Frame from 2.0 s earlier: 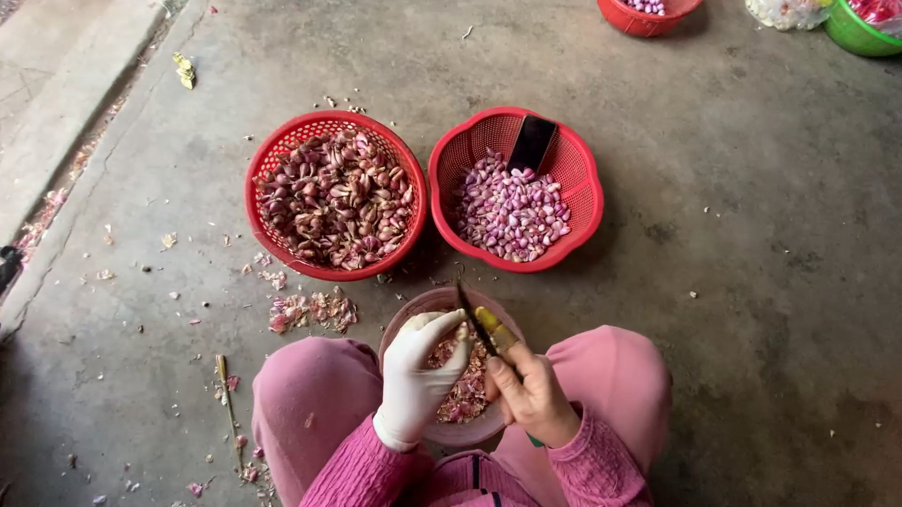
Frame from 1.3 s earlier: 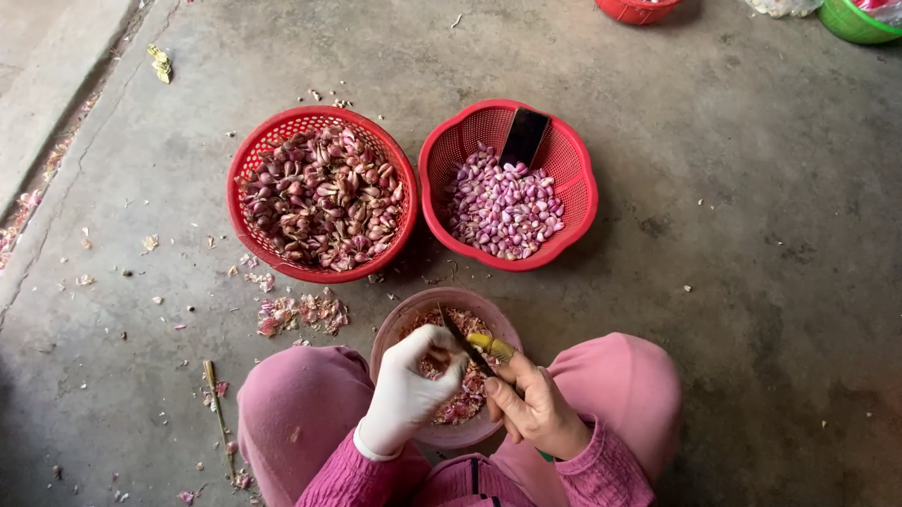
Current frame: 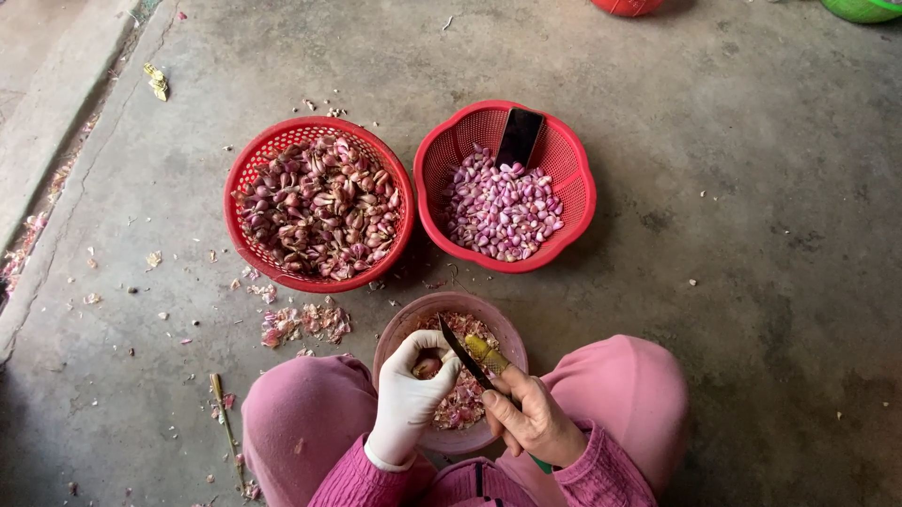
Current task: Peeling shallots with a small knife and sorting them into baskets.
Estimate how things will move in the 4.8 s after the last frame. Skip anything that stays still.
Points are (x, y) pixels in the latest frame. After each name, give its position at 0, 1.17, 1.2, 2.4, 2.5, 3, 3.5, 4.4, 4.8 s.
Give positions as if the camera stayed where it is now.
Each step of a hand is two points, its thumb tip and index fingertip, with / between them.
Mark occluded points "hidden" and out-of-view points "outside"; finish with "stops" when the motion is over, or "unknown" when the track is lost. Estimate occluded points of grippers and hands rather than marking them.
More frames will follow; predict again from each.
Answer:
small pale purple shallot: (450, 353) (460, 344) (462, 345) (468, 352) stops
right hand: (487, 400)/(479, 390) (497, 384)/(477, 351) (497, 387)/(470, 362) (505, 390)/(478, 358) (500, 392)/(473, 355) (509, 387)/(480, 364) (505, 397)/(475, 358) (504, 395)/(476, 360) (503, 393)/(485, 393)

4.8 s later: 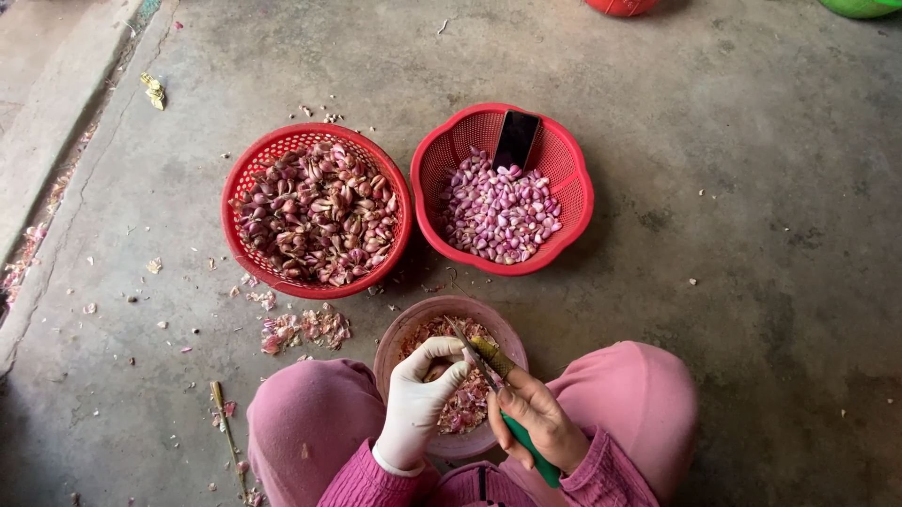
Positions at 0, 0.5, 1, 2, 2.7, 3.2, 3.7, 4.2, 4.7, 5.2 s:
small green-handled knife: (500, 397) (501, 397) (501, 399) (502, 402) (504, 401) (510, 402) (542, 396) (543, 397) (527, 392) (525, 396)
pinkish shallot: hidden hidden hidden hidden hidden hidden hidden (500, 319) (498, 346) (489, 357)
left hand: (468, 368)/(466, 353) (466, 370)/(467, 354) (469, 370)/(467, 352) (460, 363)/(465, 343) (466, 370)/(461, 344) (470, 368)/(465, 338) (443, 307)/(448, 290) (498, 316)/(512, 275) (498, 355)/(499, 340) (494, 363)/(492, 353)
right hand: (502, 393)/(485, 394) (505, 392)/(474, 364) (502, 396)/(482, 393) (508, 401)/(479, 367) (502, 398)/(498, 406) (509, 397)/(488, 369) (540, 390)/(532, 344) (540, 389)/(527, 338) (525, 397)/(525, 408) (521, 403)/(508, 374)

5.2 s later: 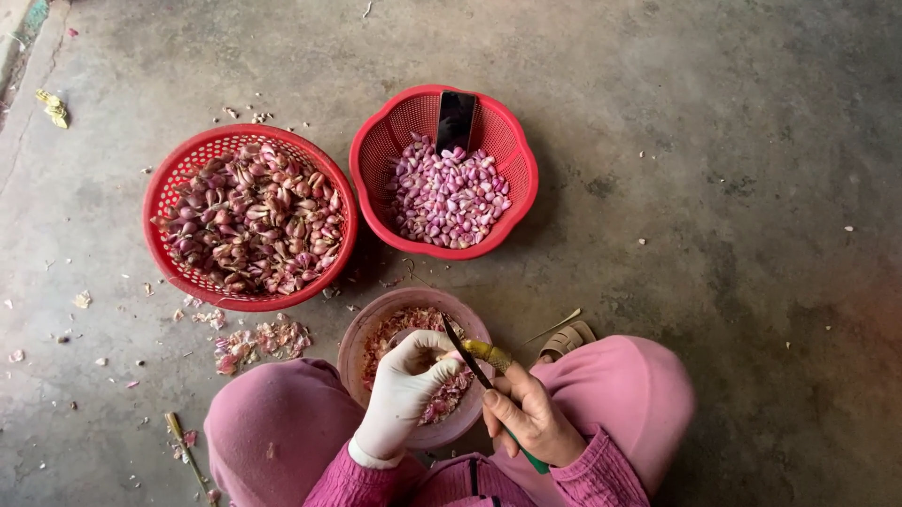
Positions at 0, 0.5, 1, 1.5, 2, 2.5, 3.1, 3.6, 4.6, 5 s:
pinkish shallot: (451, 358) (454, 351) (462, 348) (454, 358) (463, 348) (466, 352) (461, 355) (469, 355) stops
left hand: (457, 363)/(455, 352) (455, 360)/(457, 338) (454, 359)/(465, 334) (461, 367)/(457, 348) (459, 361)/(460, 341) (458, 361)/(464, 335) (458, 367)/(458, 349) (467, 365)/(465, 347) (466, 362)/(467, 345) (461, 357)/(471, 338)
right hand: (489, 398)/(473, 371) (487, 396)/(472, 346) (502, 390)/(507, 398) (488, 396)/(473, 362) (502, 389)/(473, 360) (511, 388)/(506, 365) (495, 400)/(476, 389) (503, 395)/(477, 351) (511, 389)/(496, 392) (510, 386)/(508, 400)

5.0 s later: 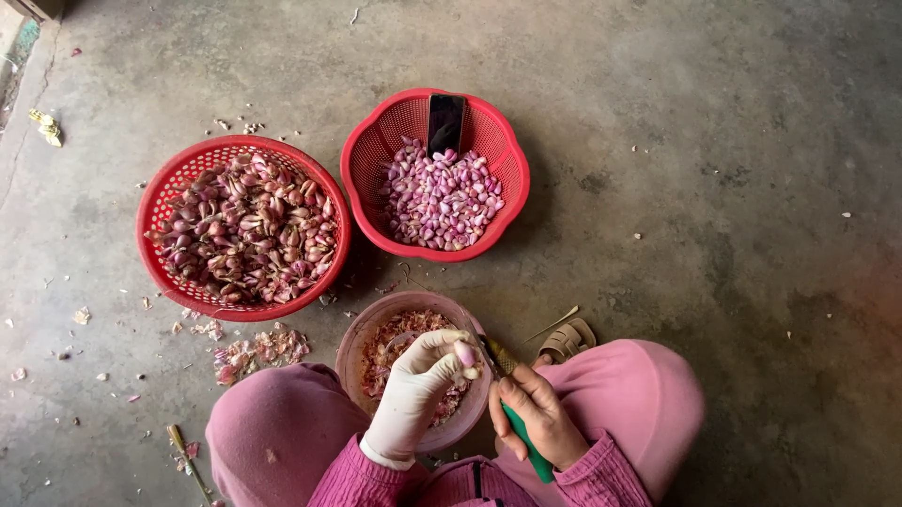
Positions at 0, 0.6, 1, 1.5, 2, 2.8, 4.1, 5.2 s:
small green-handled knife: (502, 393) (493, 398) (502, 384) (500, 392) (501, 389) (495, 388) (561, 418) (461, 401)
left hand: (455, 358)/(464, 339) (461, 365)/(457, 339) (459, 360)/(462, 333) (461, 369)/(465, 340) (457, 361)/(464, 339) (461, 361)/(452, 342) (328, 223)/(333, 220) (436, 399)/(431, 375)
right hand: (505, 386)/(503, 400) (495, 396)/(497, 407) (505, 380)/(497, 392) (503, 391)/(485, 384) (510, 385)/(510, 366) (490, 388)/(473, 379) (571, 438)/(559, 384) (455, 401)/(447, 360)

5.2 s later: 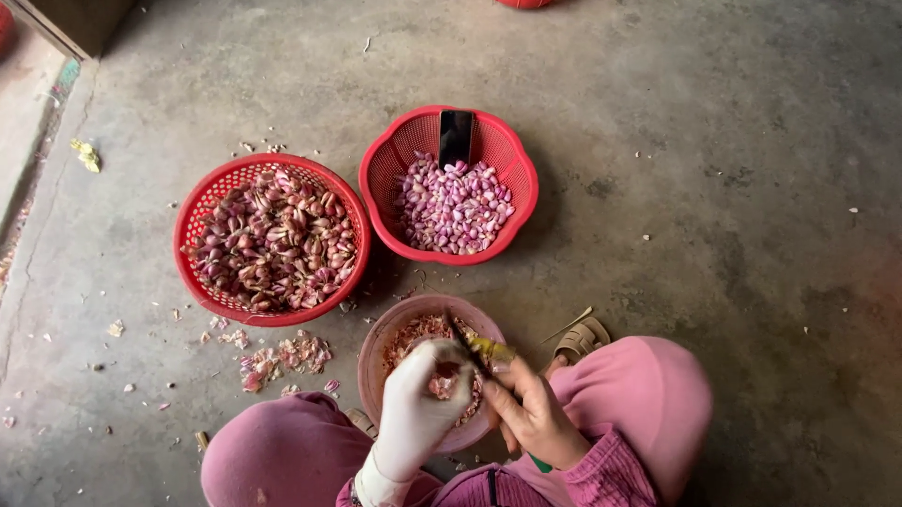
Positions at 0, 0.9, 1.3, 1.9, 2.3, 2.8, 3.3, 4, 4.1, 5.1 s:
left hand: (473, 379)/(469, 355) (460, 356)/(454, 337) (466, 357)/(457, 340) (461, 354)/(461, 336) (459, 355)/(458, 333) (468, 358)/(470, 343) (471, 360)/(465, 342) (471, 360)/(462, 340) (470, 358)/(463, 342) (464, 351)/(465, 337)
right hand: (489, 384)/(480, 346) (490, 389)/(476, 376) (490, 389)/(475, 352) (499, 384)/(475, 347) (502, 390)/(476, 358) (506, 385)/(484, 373) (505, 384)/(478, 355) (500, 386)/(481, 362) (503, 384)/(483, 369) (511, 380)/(516, 395)

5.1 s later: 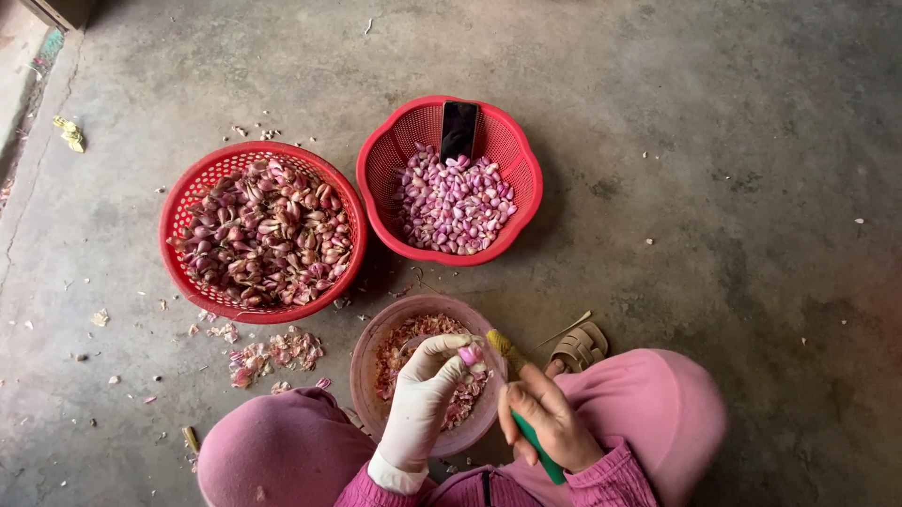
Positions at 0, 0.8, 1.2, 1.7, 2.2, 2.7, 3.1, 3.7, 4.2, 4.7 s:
small green-handled knife: (510, 394) (506, 396) (505, 399) (502, 400) (511, 395) (502, 397) (501, 391) (507, 392) (508, 388) (487, 401)
left hand: (464, 362)/(465, 346) (467, 365)/(466, 346) (467, 365)/(467, 347) (465, 364)/(464, 345) (466, 365)/(472, 339) (465, 365)/(465, 346) (469, 369)/(463, 350) (453, 357)/(450, 349) (442, 351)/(453, 340) (455, 363)/(457, 334)
right hand: (512, 391)/(517, 407) (507, 391)/(487, 383) (506, 394)/(478, 365) (503, 394)/(477, 360) (511, 386)/(506, 397) (502, 392)/(479, 372) (497, 394)/(480, 371) (503, 386)/(485, 354) (508, 378)/(490, 349) (490, 398)/(471, 361)

